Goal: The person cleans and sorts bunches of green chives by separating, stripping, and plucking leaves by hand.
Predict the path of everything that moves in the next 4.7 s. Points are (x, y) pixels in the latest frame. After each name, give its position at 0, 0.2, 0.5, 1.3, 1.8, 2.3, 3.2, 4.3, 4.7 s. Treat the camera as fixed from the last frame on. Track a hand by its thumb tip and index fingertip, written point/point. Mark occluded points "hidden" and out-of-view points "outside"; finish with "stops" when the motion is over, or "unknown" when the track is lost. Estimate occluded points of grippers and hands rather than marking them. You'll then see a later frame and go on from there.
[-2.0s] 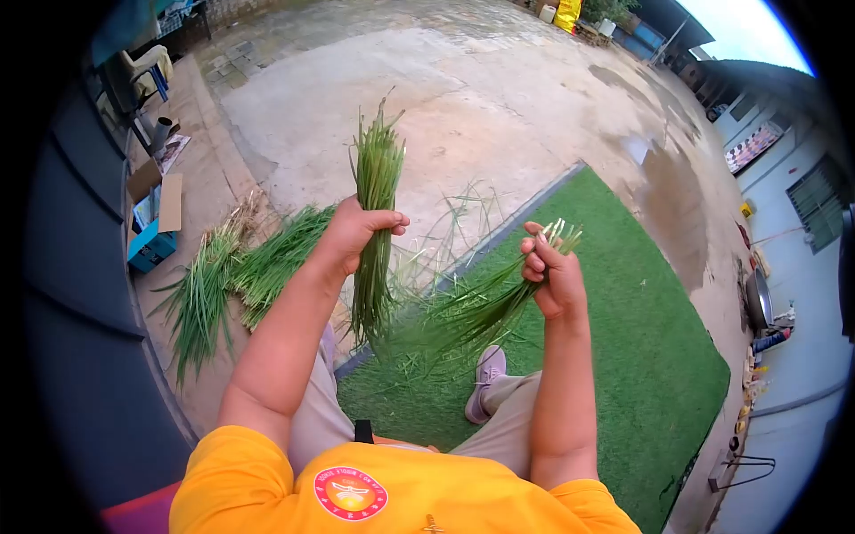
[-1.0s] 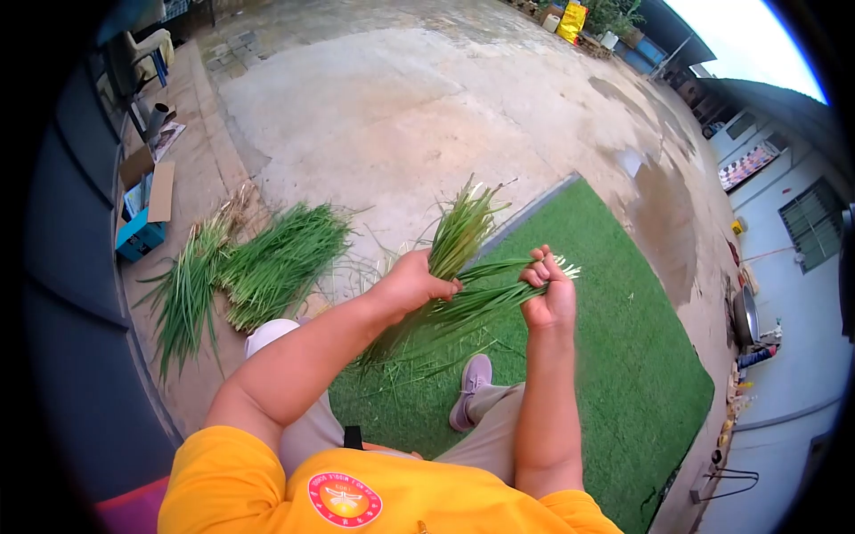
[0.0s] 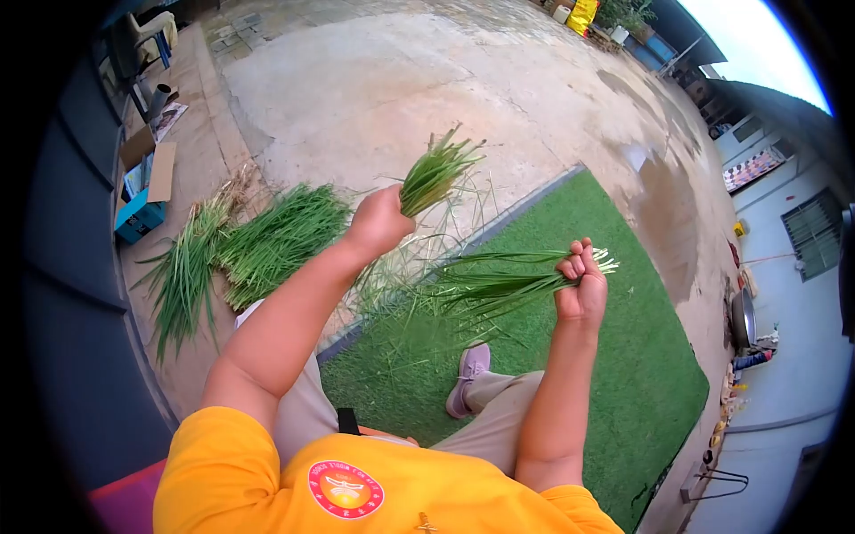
bunch of untrimmed green chives: (401, 207) (367, 207) (401, 231) (423, 252) (406, 243) (420, 244) (355, 202) (421, 237) (418, 238)
bunch of cleaned white-tipped chives: (524, 283) (533, 289) (548, 266) (480, 286) (507, 284) (498, 281) (546, 279) (498, 292) (471, 294)
left hand: (410, 219)/(407, 200) (392, 197)/(390, 180) (422, 226)/(426, 215) (447, 243)/(451, 234) (428, 234)/(429, 223) (443, 247)/(447, 234) (374, 184)/(376, 179) (444, 235)/(450, 220) (443, 241)/(448, 226)
right hand: (591, 246)/(585, 240) (604, 252)/(597, 244) (586, 236)/(576, 231) (495, 226)/(496, 230) (556, 218)/(542, 226) (525, 222)/(522, 229) (612, 244)/(606, 242) (512, 240)/(509, 237) (475, 240)/(477, 245)

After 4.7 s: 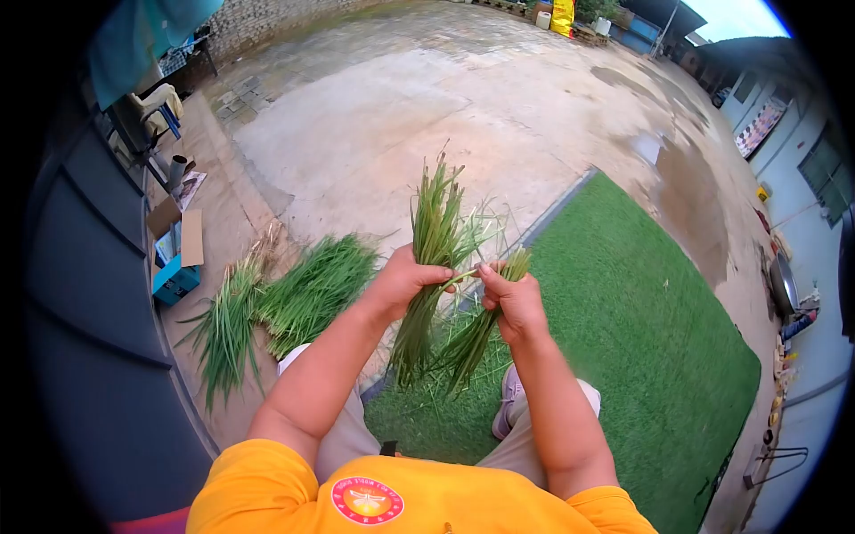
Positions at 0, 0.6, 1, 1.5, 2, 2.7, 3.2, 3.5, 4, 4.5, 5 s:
bunch of untrimmed green chives: (427, 274) (364, 250) (420, 262) (465, 282) (426, 279) (391, 280) (407, 271) (433, 286) (432, 275) (425, 280) (423, 284)
bunch of cleaned white-tipped chives: (486, 318) (538, 303) (552, 317) (527, 317) (513, 319) (546, 297) (513, 305) (490, 306) (497, 298) (521, 300) (509, 305)
left hand: (450, 273)/(454, 258) (376, 223)/(378, 218) (445, 254)/(441, 242) (493, 294)/(491, 273) (447, 280)/(451, 263) (404, 246)/(411, 241) (425, 267)/(433, 255) (456, 294)/(465, 276) (456, 281)/(457, 271) (442, 293)/(446, 283) (440, 297)/(445, 288)
right hand: (481, 267)/(485, 271) (569, 247)/(563, 248) (569, 258)/(567, 264) (518, 269)/(522, 274) (483, 292)/(491, 285) (577, 242)/(569, 248) (520, 244)/(518, 243) (481, 251)/(486, 253) (529, 239)/(526, 242) (505, 254)/(505, 250) (486, 266)/(493, 265)

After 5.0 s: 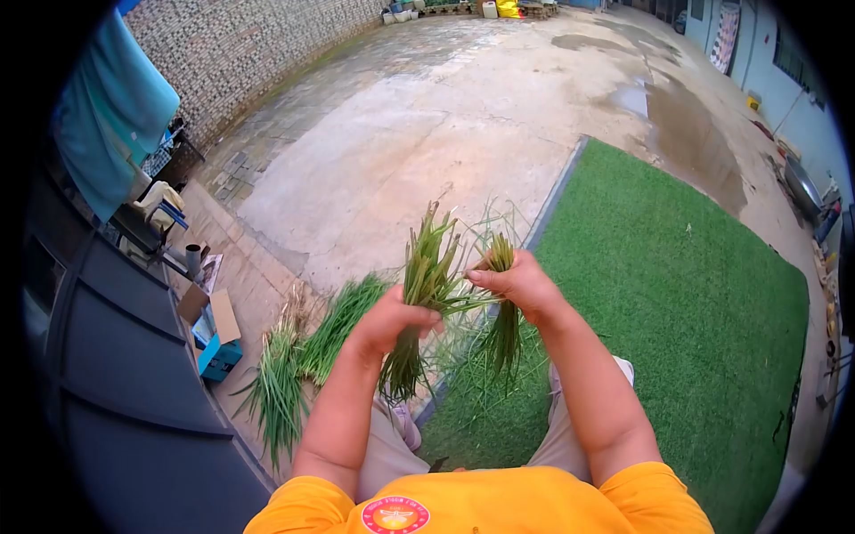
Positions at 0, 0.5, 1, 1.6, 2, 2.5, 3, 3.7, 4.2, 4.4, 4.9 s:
bunch of untrimmed green chives: (418, 307) (397, 304) (429, 309) (428, 305) (375, 287) (350, 292) (395, 279) (430, 294) (422, 308) (425, 308) (404, 299)
bunch of cleaned white-tipped chives: (505, 304) (542, 287) (486, 310) (481, 310) (523, 281) (560, 278) (552, 288) (508, 286) (499, 294) (498, 293) (493, 332)
left hand: (437, 315)/(441, 304) (407, 294)/(412, 284) (446, 309)/(455, 294) (435, 288)/(443, 278) (342, 258)/(353, 244) (316, 252)/(322, 251) (403, 260)/(409, 253) (458, 302)/(458, 296) (446, 317)/(450, 314) (450, 322)/(451, 316) (416, 277)/(421, 282)
right hand: (471, 274)/(479, 271) (524, 230)/(526, 237) (472, 255)/(468, 256) (487, 248)/(475, 256) (566, 217)/(555, 221) (617, 217)/(609, 219) (617, 219)/(606, 220) (544, 222)/(534, 230) (528, 230)/(519, 238) (512, 240)/(509, 250) (477, 296)/(477, 296)

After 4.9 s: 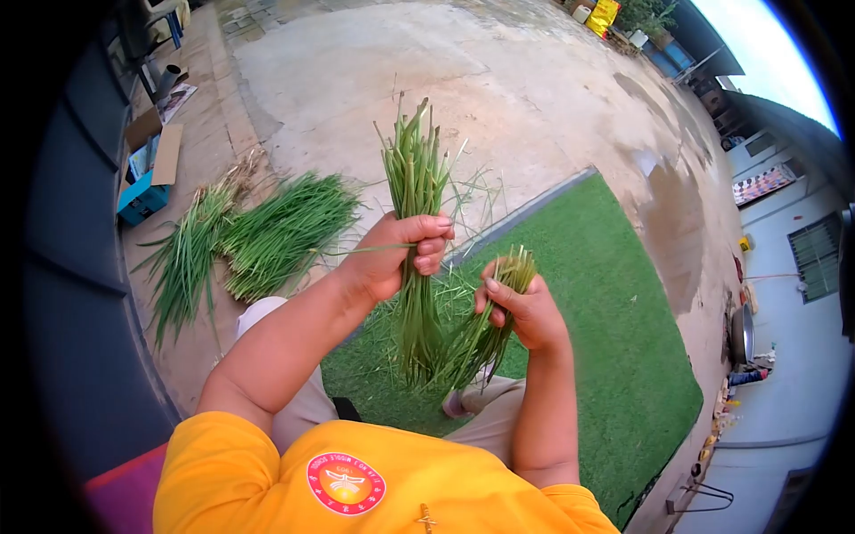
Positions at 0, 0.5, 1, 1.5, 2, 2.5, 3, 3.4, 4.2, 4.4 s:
bunch of untrimmed green chives: (418, 243) (436, 246) (472, 281) (467, 282) (451, 259) (448, 262) (439, 251) (430, 255) (450, 275) (449, 275)
bunch of cleaned white-tipped chives: (488, 320) (505, 298) (504, 310) (493, 317) (507, 318) stops
left hand: (447, 228)/(447, 235) (463, 280)/(461, 263) (478, 314)/(489, 293) (466, 303)/(469, 292) (463, 289)/(471, 276) (456, 294)/(463, 280) (449, 286)/(452, 271) (452, 283)/(453, 272) (463, 310)/(464, 291) (463, 310)/(465, 296)
right hand: (491, 278)/(486, 275) (553, 257)/(549, 248) (541, 263)/(539, 253) (528, 270)/(524, 260) (522, 265)/(515, 266) (507, 267)/(501, 268) (529, 259)/(522, 259) (545, 256)/(537, 255) (533, 258)/(526, 260) (533, 258)/(527, 259)

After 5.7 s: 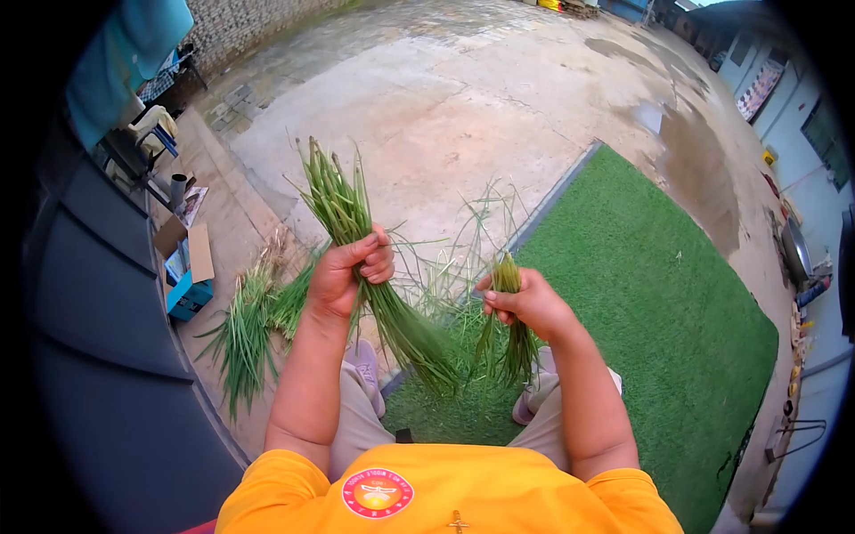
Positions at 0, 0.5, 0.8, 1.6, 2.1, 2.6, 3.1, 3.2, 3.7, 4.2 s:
bunch of untrimmed green chives: (367, 267) (357, 251) (368, 253) (455, 280) (482, 286) (470, 283) (411, 265) (410, 266) (405, 273) (406, 278)
bunch of cleaned white-tipped chives: (514, 320) (543, 271) (568, 262) (573, 276) (560, 279) (547, 285) (520, 295) (506, 301) (518, 314) (525, 317)
left hand: (370, 237)/(380, 239) (367, 220)/(367, 211) (377, 220)/(381, 218) (483, 293)/(483, 288) (501, 309)/(500, 295) (486, 304)/(485, 298) (436, 270)/(445, 261) (432, 263)/(443, 258) (421, 251)/(428, 252) (402, 237)/(406, 238)
right hand: (487, 296)/(481, 289) (594, 227)/(587, 225) (644, 228)/(637, 224) (647, 240)/(642, 239) (617, 232)/(611, 230) (603, 224)/(593, 223) (514, 247)/(508, 254) (495, 258)/(490, 267) (498, 265)/(493, 273) (514, 263)/(507, 267)

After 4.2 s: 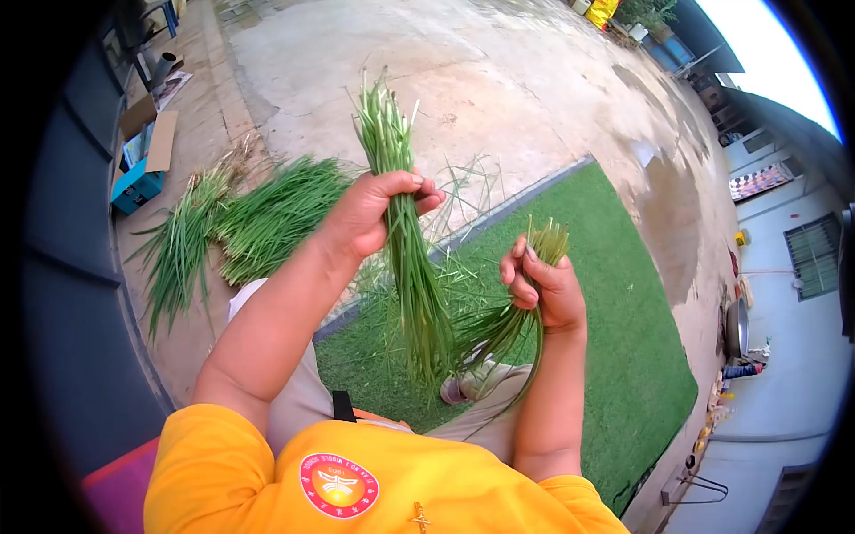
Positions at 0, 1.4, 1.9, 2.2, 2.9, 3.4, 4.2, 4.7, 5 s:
bunch of untrimmed green chives: (403, 224) (414, 195) (431, 214) (475, 251) (364, 184) (426, 256) (444, 243) (475, 287) (454, 263)
bunch of cleaned white-tipped chives: (521, 304) (545, 298) (540, 289) (505, 292) (527, 288) (539, 280) (553, 289) (555, 285) (557, 280)
left hand: (416, 178)/(419, 180) (449, 189)/(447, 191) (469, 221)/(466, 217) (501, 275)/(495, 273) (401, 160)/(403, 161) (457, 281)/(453, 275) (468, 266)/(464, 259) (496, 312)/(492, 308) (466, 291)/(463, 283)
right hand: (528, 247)/(518, 248) (609, 247)/(603, 241) (594, 238)/(586, 234) (548, 229)/(534, 229) (607, 239)/(601, 236) (626, 245)/(621, 242) (632, 256)/(626, 251) (621, 245)/(614, 239) (637, 257)/(632, 253)

